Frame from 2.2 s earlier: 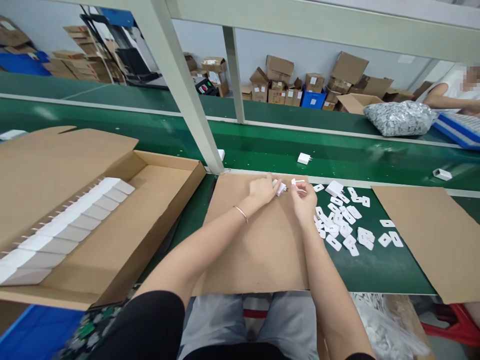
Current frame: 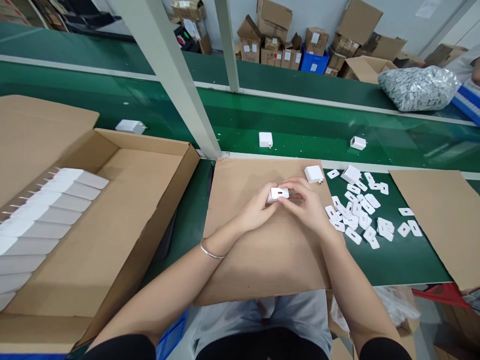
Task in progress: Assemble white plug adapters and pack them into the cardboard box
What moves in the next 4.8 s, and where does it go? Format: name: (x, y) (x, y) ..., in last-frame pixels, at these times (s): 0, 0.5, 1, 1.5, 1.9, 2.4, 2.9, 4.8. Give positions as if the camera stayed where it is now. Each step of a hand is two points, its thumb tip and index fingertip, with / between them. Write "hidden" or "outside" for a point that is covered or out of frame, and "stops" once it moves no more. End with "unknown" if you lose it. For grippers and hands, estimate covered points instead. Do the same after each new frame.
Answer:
white slotted adapter cover: (281, 193) (277, 194) (274, 195) (273, 197) (277, 196) (277, 198) (279, 199) (288, 199)
left hand: (280, 200)/(281, 193) (272, 190)/(275, 196) (267, 188)/(273, 192) (266, 192)/(276, 191) (274, 190)/(280, 188) (276, 194)/(280, 192) (277, 195)/(281, 192) (284, 190)/(289, 194)
right hand: (280, 198)/(277, 191) (276, 199)/(273, 193) (285, 183)/(283, 196) (280, 188)/(276, 195) (284, 187)/(283, 189) (279, 192)/(289, 202) (280, 192)/(289, 201) unknown

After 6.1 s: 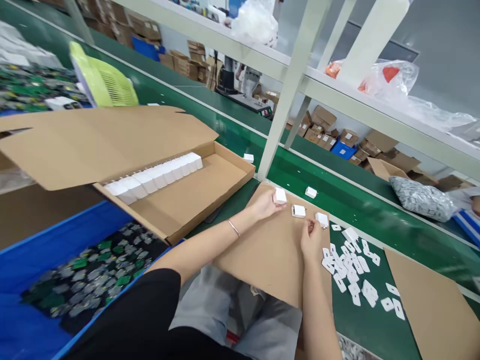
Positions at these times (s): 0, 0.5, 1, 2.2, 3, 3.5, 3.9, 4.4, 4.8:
white plug adapter: (280, 196) hidden hidden (207, 163) stops
white plug adapter: (299, 211) (299, 211) (299, 211) (289, 214) (289, 219) (289, 219) (291, 221) (289, 219) (297, 222)
white slotted adapter cover: hidden hidden hidden hidden (295, 228) (294, 223) (292, 222) (289, 220) (295, 224)
right hand: (305, 222)/(306, 221) (299, 227)/(297, 229) (335, 244)/(347, 242) (344, 245)/(339, 245) (292, 231)/(298, 227) (295, 224)/(296, 223) (293, 225)/(293, 222) (296, 220)/(286, 229) (297, 223)/(296, 229)

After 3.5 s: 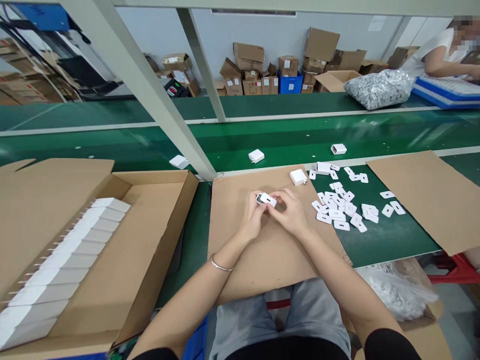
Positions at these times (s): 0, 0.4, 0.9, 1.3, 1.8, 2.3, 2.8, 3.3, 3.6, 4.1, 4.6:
white plug adapter: (263, 199) (264, 200) (260, 201) (270, 198) (271, 198) (268, 198) (215, 166) (156, 178) (129, 184) (133, 193) (121, 199)
white slotted adapter cover: (269, 200) (267, 200) (261, 201) (269, 201) (270, 201) (248, 185) (225, 168) hidden hidden hidden hidden
left hand: (262, 201)/(263, 199) (260, 198)/(264, 199) (255, 196)/(261, 197) (261, 197)/(269, 194) (265, 197)/(270, 195) (256, 189)/(269, 190) (216, 160)/(213, 158) unknown
right hand: (269, 202)/(270, 198) (267, 204)/(267, 200) (268, 196)/(266, 210) (269, 199)/(275, 204) (270, 196)/(274, 202) (264, 205)/(268, 193) (305, 185)/(316, 174) (316, 187)/(322, 180) (326, 188)/(326, 181) (336, 182)/(331, 179) (340, 183)/(338, 180)

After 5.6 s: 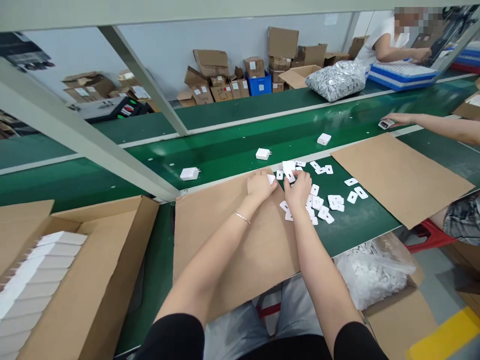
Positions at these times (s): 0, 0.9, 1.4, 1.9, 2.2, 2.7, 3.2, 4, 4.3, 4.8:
white plug adapter: (270, 179) (226, 214) (224, 214) (227, 214) (229, 212) (229, 211) (228, 202) (223, 209) (226, 210) (228, 212)
white plug adapter: (190, 174) (190, 174) (190, 174) (190, 174) (190, 174) (190, 174) (264, 152) (238, 188) stops
white slotted adapter cover: (290, 176) (227, 213) (228, 215) (230, 212) (231, 212) (230, 211) (228, 197) (225, 209) (228, 211) (230, 212)
left hand: (275, 180)/(266, 174) (235, 218)/(228, 210) (224, 212)/(228, 209) (219, 205)/(226, 208) (226, 211)/(236, 206) (224, 209)/(234, 207) (220, 200)/(227, 199) (217, 208)/(229, 204) (221, 211)/(230, 207) (220, 212)/(232, 209)
right hand: (286, 179)/(290, 175) (229, 219)/(229, 211) (225, 220)/(227, 215) (228, 202)/(231, 212) (228, 206)/(232, 210) (230, 204)/(235, 209) (255, 158)/(254, 143) (224, 200)/(226, 212) (230, 202)/(233, 215) (232, 201)/(232, 216)

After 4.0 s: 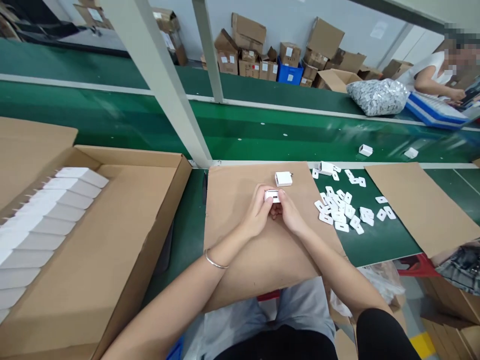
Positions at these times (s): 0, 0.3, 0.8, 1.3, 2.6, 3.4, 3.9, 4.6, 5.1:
left hand: (270, 194)/(274, 193) (273, 198)/(276, 196) (274, 199)/(277, 198) (272, 194)/(274, 203) (267, 203)/(275, 196) (272, 198)/(278, 194) (274, 199)/(281, 197) stops
right hand: (279, 188)/(268, 199) (283, 192)/(274, 204) (286, 192)/(273, 205) (282, 195)/(278, 192) (280, 196)/(281, 210) (291, 191)/(283, 209) (282, 194)/(284, 209) (279, 194)/(281, 210) (277, 195)/(280, 208)

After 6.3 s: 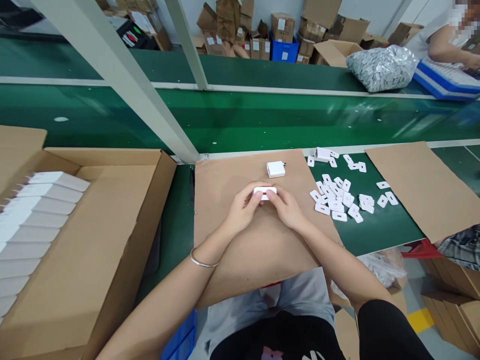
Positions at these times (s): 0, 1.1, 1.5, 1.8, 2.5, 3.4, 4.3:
white plug adapter: (265, 192) (248, 182) (207, 144) (152, 152) (69, 165) (80, 173) (80, 173)
white plug adapter: (275, 169) (275, 169) (275, 169) (275, 169) (275, 169) (278, 168) (266, 182)
white slotted adapter cover: (265, 194) (233, 159) (219, 143) hidden hidden hidden hidden
white slotted adapter cover: hidden hidden hidden (319, 165) (292, 179) (295, 178) (271, 185)
left hand: (262, 190)/(271, 188) (251, 176)/(249, 169) (199, 122)/(203, 134) unknown
right hand: (266, 190)/(266, 201) (310, 175)/(317, 167) (324, 173)/(322, 164) (316, 166)/(317, 157) (288, 176)/(289, 174) (300, 177)/(298, 178) (270, 191)/(275, 186)

